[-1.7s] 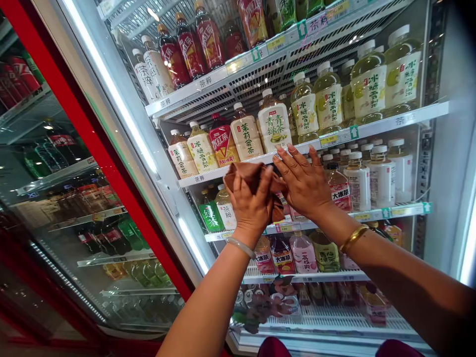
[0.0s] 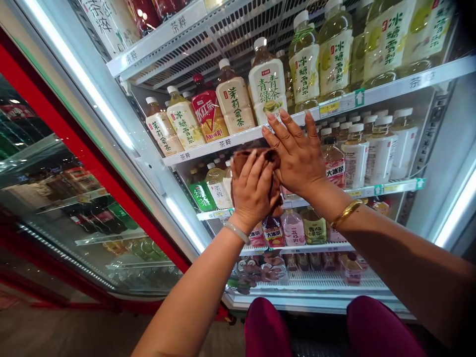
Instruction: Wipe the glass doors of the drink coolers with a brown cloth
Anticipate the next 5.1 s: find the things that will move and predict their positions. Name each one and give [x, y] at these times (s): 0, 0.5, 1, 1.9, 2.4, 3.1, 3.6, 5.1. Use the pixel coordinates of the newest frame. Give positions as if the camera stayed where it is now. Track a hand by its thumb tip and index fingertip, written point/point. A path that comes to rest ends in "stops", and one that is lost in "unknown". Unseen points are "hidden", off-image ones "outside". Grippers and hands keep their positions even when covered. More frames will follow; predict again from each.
brown cloth: [257, 180] [253, 159] [235, 158] [226, 132] [237, 100] [187, 85] [162, 89] [137, 114]
left hand: [271, 181]/[271, 163] [264, 163]/[258, 145] [243, 155]/[230, 127] [241, 131]/[222, 90] [245, 100]/[241, 56] [203, 84]/[197, 50] [181, 84]/[167, 49] [148, 106]/[133, 81]
right hand: [272, 154]/[256, 127] [272, 153]/[258, 128] [273, 155]/[258, 127] [272, 156]/[258, 129] [270, 113]/[251, 80] [235, 86]/[218, 29] [235, 89]/[217, 23] [190, 105]/[168, 64]

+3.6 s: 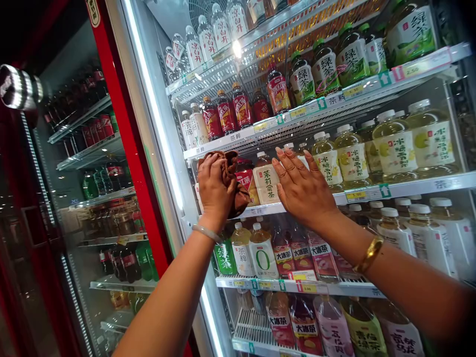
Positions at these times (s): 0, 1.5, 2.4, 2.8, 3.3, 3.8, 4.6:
brown cloth: [225, 181] [203, 193] [213, 198] [219, 214] [218, 203] [215, 203] [235, 207]
left hand: [237, 177]/[235, 162] [210, 187]/[207, 175] [218, 197]/[218, 184] [222, 212]/[222, 200] [222, 202]/[222, 192] [223, 203]/[221, 189] [244, 210]/[242, 194]
right hand: [277, 185]/[272, 157] [241, 191]/[233, 168] [242, 193]/[232, 169] [241, 193]/[231, 169] [242, 193]/[229, 168] [242, 193]/[231, 170] [247, 190]/[233, 170]

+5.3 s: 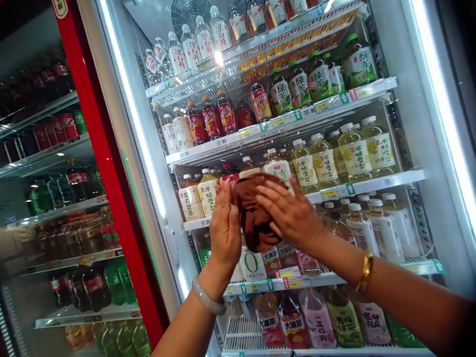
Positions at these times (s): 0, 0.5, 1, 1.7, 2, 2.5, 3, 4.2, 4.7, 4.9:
brown cloth: [259, 208] [278, 207] [271, 215] [295, 199] [284, 224] [291, 238] [284, 241] [310, 238] [330, 247] [306, 246]
left hand: [234, 209]/[229, 182] [242, 195]/[237, 173] [242, 195]/[237, 173] [243, 194]/[238, 173] [248, 205]/[240, 185] [252, 215]/[241, 196] [251, 216]/[241, 197] [270, 240]/[253, 221] [279, 255]/[265, 236] [286, 267]/[270, 241]
right hand: [269, 215]/[253, 198] [273, 229]/[266, 215] [270, 231]/[260, 215] [286, 220]/[279, 204] [282, 242]/[275, 231] [288, 256]/[282, 244] [279, 257]/[271, 243] [306, 260]/[293, 241] [325, 265]/[313, 249] [313, 268]/[298, 255]

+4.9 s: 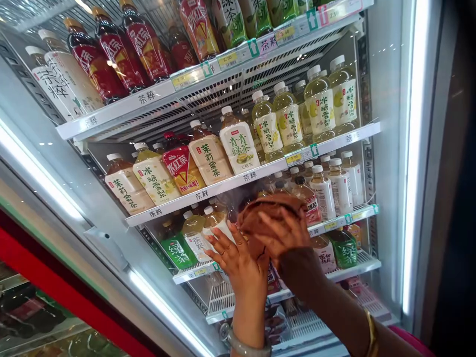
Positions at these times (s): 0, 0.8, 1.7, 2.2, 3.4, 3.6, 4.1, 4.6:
brown cloth: [269, 222] [304, 230] [316, 245] [318, 245] [309, 221] [293, 247] [296, 248] [303, 251]
left hand: [251, 245]/[229, 226] [254, 243]/[237, 232] [254, 245]/[240, 234] [255, 246]/[240, 234] [259, 247]/[249, 233] [264, 247]/[256, 234] [263, 247]/[257, 233] [272, 248]/[262, 231]
right hand: [276, 243]/[260, 234] [299, 249]/[286, 237] [311, 261]/[298, 248] [312, 260]/[300, 244] [301, 244]/[290, 228] [292, 265]/[277, 255] [298, 264]/[284, 254] [307, 266]/[291, 256]

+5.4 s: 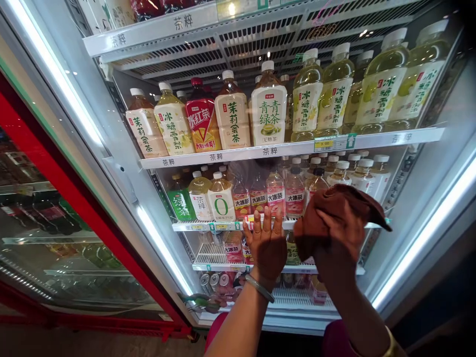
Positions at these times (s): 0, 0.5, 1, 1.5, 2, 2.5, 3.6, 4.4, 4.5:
brown cloth: [336, 216] [337, 218] [327, 220] [337, 219] [341, 217] [322, 221] [306, 236] [317, 252] [339, 235]
right hand: [318, 236]/[315, 216] [321, 238]/[317, 220] [312, 238]/[304, 222] [318, 234]/[314, 218] [318, 235]/[318, 217] [308, 240]/[302, 225] [300, 248]/[293, 236] [311, 259]/[306, 241] [325, 247]/[325, 225]

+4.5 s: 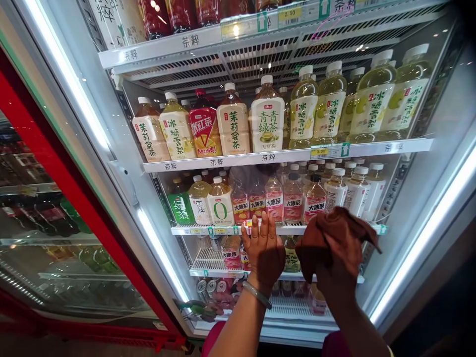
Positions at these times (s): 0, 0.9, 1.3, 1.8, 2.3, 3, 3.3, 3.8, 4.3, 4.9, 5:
brown cloth: [335, 241] [336, 258] [323, 267] [321, 267] [316, 264] [308, 240] [285, 257] [259, 222] [247, 223] [241, 228] [244, 221]
left hand: [275, 238]/[270, 217] [292, 244]/[289, 227] [290, 245]/[288, 228] [291, 248]/[289, 229] [294, 255]/[290, 236] [261, 244]/[259, 227] [253, 242]/[255, 223] [240, 211]/[237, 191] [221, 207]/[214, 184] [216, 207]/[208, 187] [216, 208]/[208, 187]
right hand: [322, 253]/[320, 231] [331, 263]/[323, 248] [321, 270]/[311, 255] [317, 272]/[308, 256] [313, 272]/[302, 256] [306, 252]/[296, 240] [288, 262]/[276, 255] [257, 234]/[247, 229] [240, 233]/[232, 225] [239, 233]/[231, 229] [242, 228]/[234, 224]

